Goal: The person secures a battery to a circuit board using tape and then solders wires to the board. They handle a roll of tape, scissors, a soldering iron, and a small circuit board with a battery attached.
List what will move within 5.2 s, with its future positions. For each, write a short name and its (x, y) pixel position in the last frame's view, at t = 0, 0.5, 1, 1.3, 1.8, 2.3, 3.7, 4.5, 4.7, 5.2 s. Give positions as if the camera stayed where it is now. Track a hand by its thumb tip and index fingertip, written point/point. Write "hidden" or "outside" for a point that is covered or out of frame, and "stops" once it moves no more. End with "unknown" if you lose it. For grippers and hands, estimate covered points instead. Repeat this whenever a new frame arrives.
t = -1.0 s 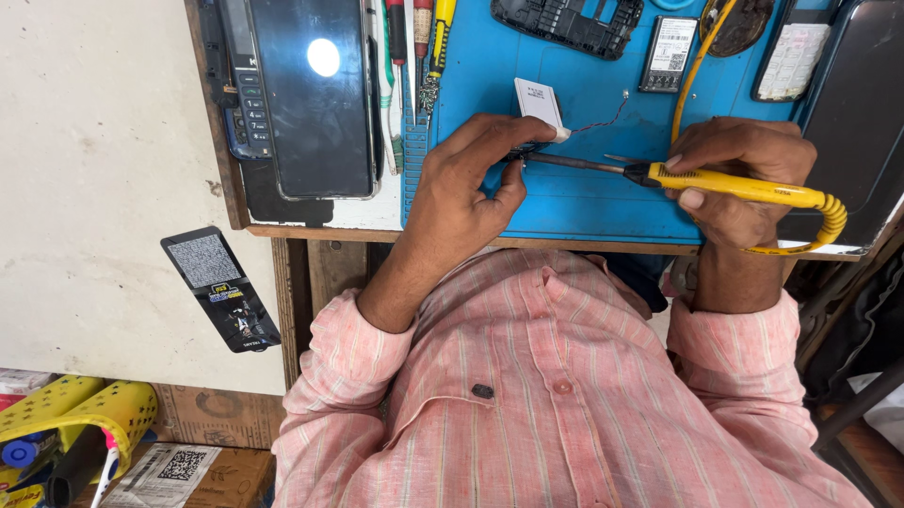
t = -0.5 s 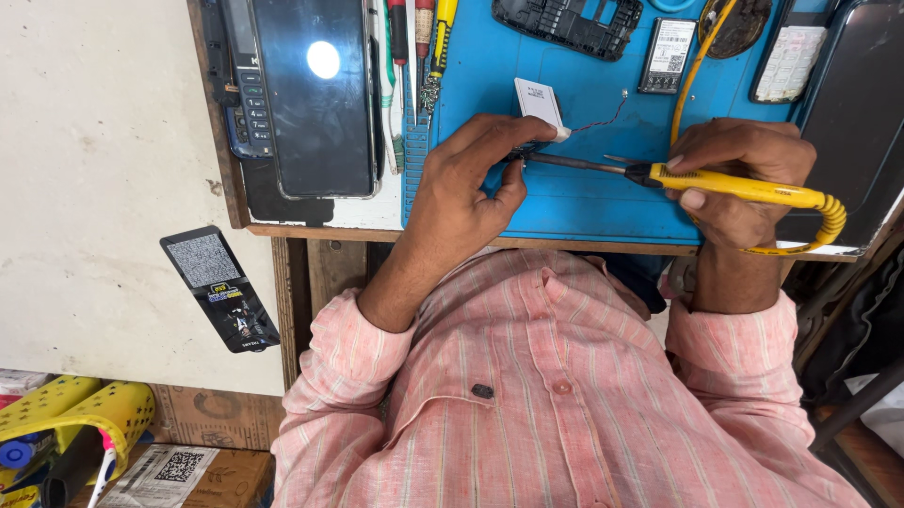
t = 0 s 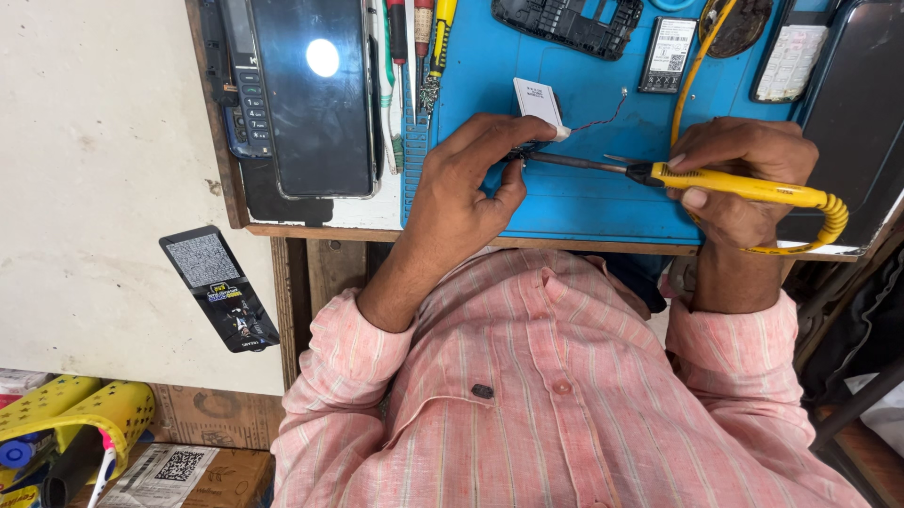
right hand: (688, 189)/(686, 158) (685, 187)/(683, 157) (686, 187)/(684, 156) (707, 191)/(700, 158) (691, 189)/(689, 158) (688, 188)/(686, 158) (691, 194)/(691, 161) (695, 189)/(691, 158) stops

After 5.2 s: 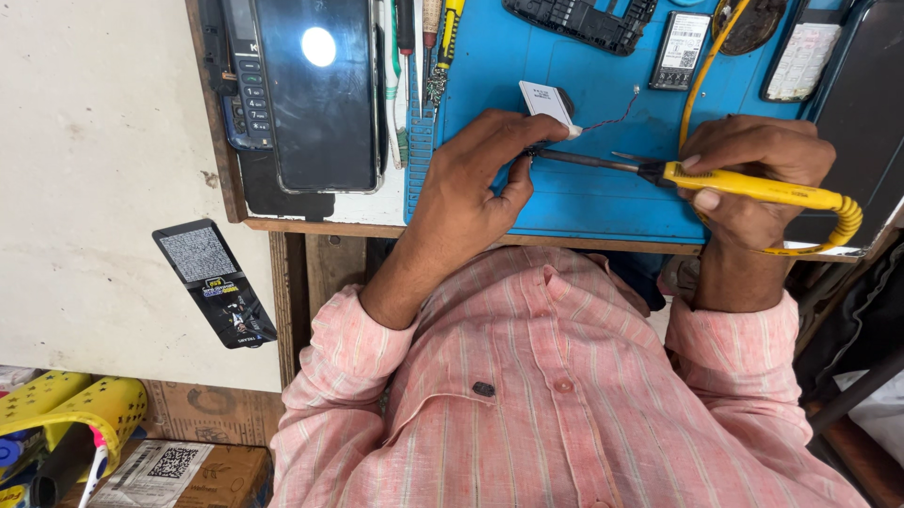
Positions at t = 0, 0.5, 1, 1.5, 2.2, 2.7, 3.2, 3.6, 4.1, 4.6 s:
small circuit board with white battery: (545, 121) (515, 141) (473, 212) (460, 223) (520, 98) (526, 111) (537, 117) stops
yellow soldering iron: (703, 178) (868, 180) (827, 121) (806, 115) (836, 182) (729, 230) (693, 221) (691, 218) (686, 216) (676, 230)
left hand: (527, 161)/(560, 127) (479, 175)/(504, 103) (422, 193)/(489, 174) (416, 197)/(484, 194) (499, 164)/(490, 71) (513, 160)/(502, 89) (516, 162)/(517, 104) (517, 161)/(523, 103) (518, 164)/(526, 105) (519, 161)/(524, 96)
right hand: (705, 192)/(700, 159) (885, 197)/(868, 164) (871, 154)/(826, 160) (841, 141)/(804, 159) (872, 194)/(839, 167) (724, 234)/(741, 199) (673, 227)/(691, 197) (669, 223)/(689, 194) (664, 222)/(684, 193) (638, 230)/(668, 206)

